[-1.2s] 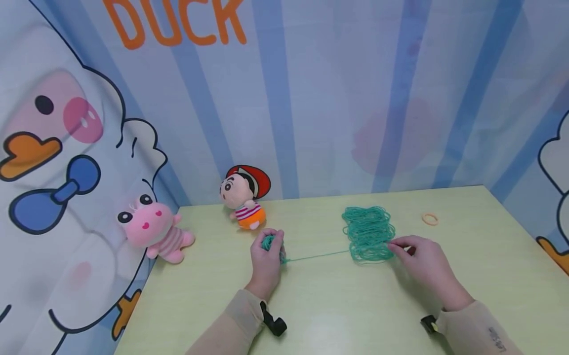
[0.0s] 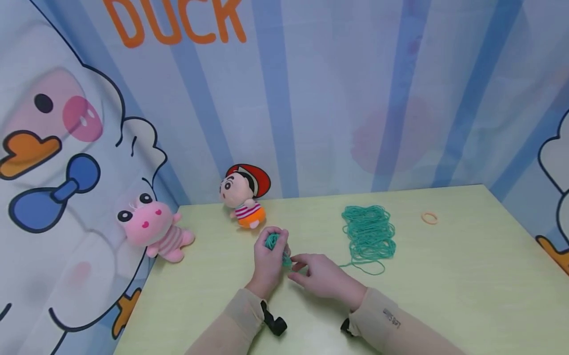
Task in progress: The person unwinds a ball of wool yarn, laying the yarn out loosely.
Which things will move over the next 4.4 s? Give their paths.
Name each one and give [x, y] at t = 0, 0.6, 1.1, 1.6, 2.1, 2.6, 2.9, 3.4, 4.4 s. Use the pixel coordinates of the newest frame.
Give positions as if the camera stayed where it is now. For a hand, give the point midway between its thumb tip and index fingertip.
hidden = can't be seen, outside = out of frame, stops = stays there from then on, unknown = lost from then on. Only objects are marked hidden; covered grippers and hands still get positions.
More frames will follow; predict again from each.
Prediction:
green wool yarn ball: [273, 242] [283, 248] [288, 251] [283, 245] [279, 244] [275, 243] [274, 242] [281, 243] [283, 247]
left hand: [285, 228] [289, 229] [299, 239] [296, 235] [292, 233] [289, 231] [288, 232] [295, 230] [297, 235]
right hand: [290, 260] [313, 250] [340, 232] [364, 235] [386, 239] [391, 246] [392, 254] [362, 247] [324, 236]

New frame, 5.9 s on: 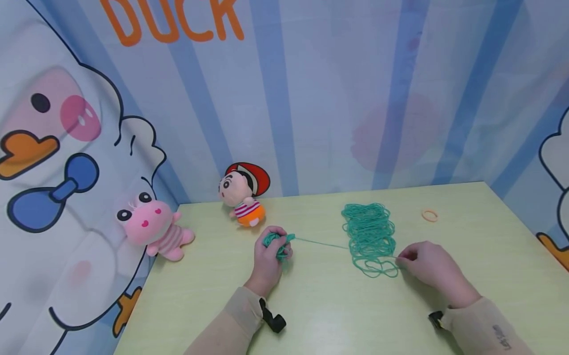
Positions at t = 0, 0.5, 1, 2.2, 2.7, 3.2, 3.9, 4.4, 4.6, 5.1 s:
left hand: [284, 231] [290, 232] [297, 233] [291, 232] [288, 230] [281, 230] [290, 232] stops
right hand: [389, 253] [332, 240] [307, 240] [334, 228] [374, 230] [392, 243] [351, 235] [301, 238] [308, 234] [351, 226]

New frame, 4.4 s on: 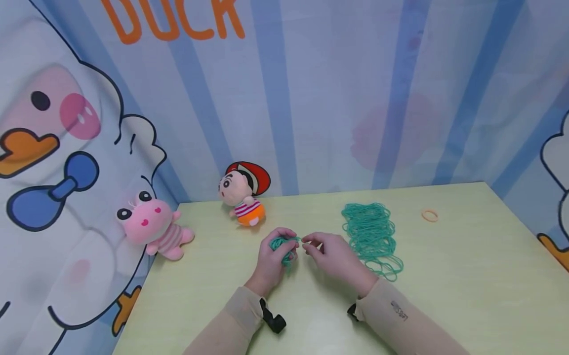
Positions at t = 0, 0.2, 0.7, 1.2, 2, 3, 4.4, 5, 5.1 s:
right hand: [301, 238] [308, 234] [351, 226] [383, 237] [385, 252] [302, 238] [386, 249] [335, 239] [320, 240]

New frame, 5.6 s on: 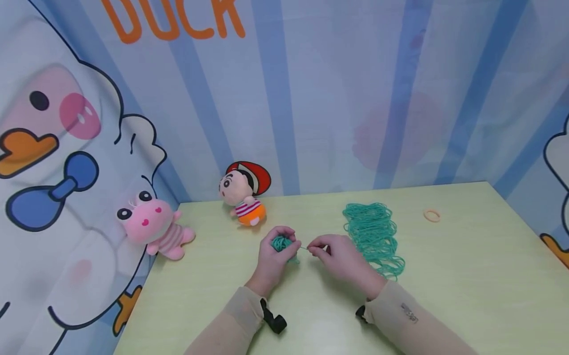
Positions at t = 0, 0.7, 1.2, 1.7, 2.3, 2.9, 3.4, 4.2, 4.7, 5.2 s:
right hand: [307, 244] [349, 234] [381, 234] [384, 249] [382, 251] [323, 239] [316, 238] [353, 229] [394, 228] [386, 248]

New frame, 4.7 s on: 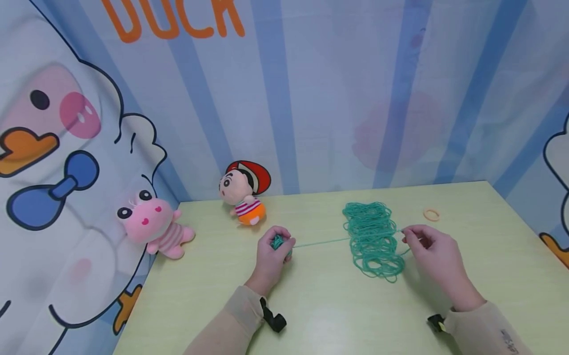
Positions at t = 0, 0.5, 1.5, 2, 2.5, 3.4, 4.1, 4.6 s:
green wool yarn ball: [278, 243] [285, 241] [291, 243] [290, 237] [286, 235] [291, 239] [279, 237] [280, 235]
right hand: [393, 227] [385, 247] [313, 247] [322, 249] [341, 236] [368, 235] [393, 227] [390, 243]

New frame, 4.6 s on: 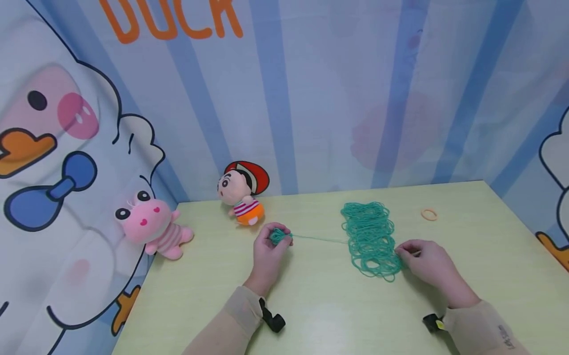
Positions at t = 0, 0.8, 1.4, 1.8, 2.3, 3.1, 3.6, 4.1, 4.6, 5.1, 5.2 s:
green wool yarn ball: [278, 236] [292, 241] [294, 240] [299, 246] [298, 244] [296, 243] [303, 245] [303, 248] [305, 251] [309, 256] [311, 256]
left hand: [286, 228] [302, 236] [299, 233] [301, 238] [303, 240] [304, 239] [307, 241] [308, 243] [309, 244] stops
right hand: [389, 243] [309, 245] [324, 239] [328, 237] [323, 240] [323, 241] [318, 242] [313, 249] [315, 247] [318, 251] [319, 251]

